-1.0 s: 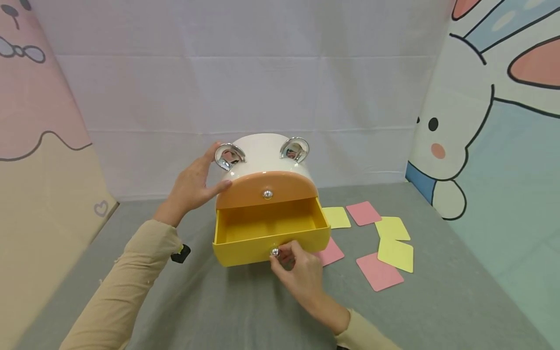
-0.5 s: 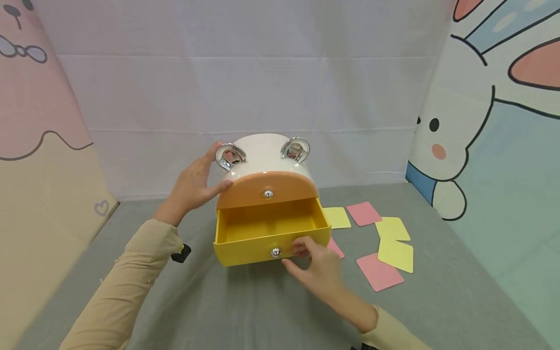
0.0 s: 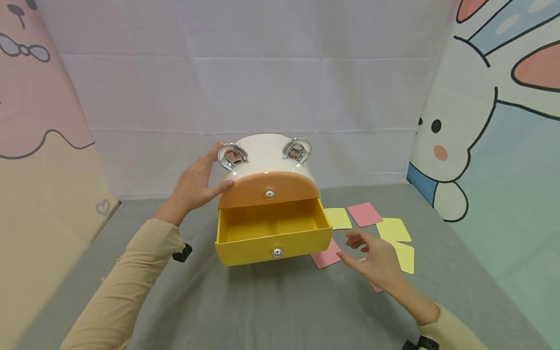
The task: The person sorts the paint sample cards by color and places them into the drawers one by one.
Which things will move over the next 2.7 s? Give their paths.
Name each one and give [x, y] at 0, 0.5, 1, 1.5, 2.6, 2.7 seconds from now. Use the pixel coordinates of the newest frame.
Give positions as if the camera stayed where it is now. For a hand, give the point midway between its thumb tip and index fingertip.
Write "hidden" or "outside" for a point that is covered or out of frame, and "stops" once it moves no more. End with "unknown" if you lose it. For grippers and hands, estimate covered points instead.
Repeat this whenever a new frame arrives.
yellow paint sample card: [403, 257] [403, 257] [396, 254] [396, 255] [362, 203] [349, 201]
right hand: [340, 246] [385, 244] [398, 257] [400, 260] [366, 207] [356, 205]

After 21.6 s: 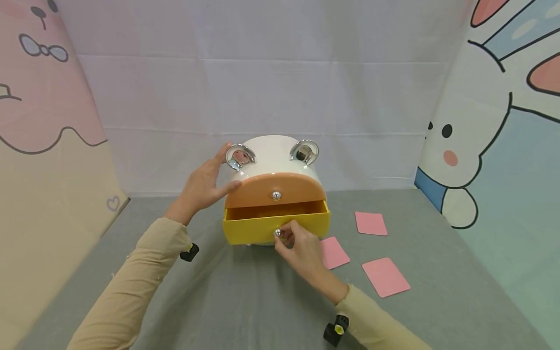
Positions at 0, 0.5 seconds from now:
right hand: [277, 236] [277, 224]

